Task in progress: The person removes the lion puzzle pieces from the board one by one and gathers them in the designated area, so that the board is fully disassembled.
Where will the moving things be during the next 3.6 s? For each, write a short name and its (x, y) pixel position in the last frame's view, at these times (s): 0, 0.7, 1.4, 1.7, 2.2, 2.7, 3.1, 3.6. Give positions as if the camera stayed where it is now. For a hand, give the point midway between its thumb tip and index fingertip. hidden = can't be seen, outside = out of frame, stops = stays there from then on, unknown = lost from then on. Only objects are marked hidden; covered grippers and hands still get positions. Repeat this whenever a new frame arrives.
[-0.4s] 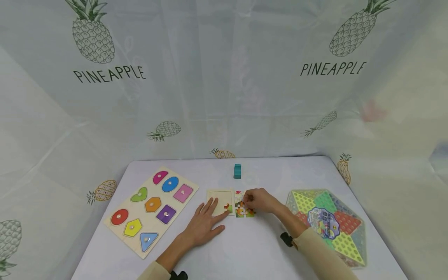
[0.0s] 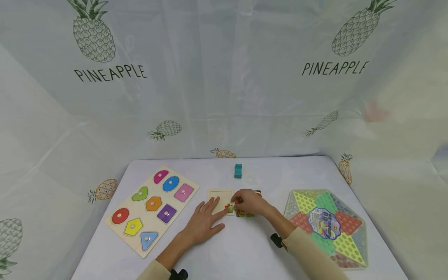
colorful lion jigsaw piece: (229, 208) (229, 208) (228, 208) (229, 208) (252, 201) (261, 208) stops
left hand: (227, 220) (216, 205) unknown
right hand: (234, 208) (230, 210) (229, 207) (230, 207) (253, 204) (262, 209) stops

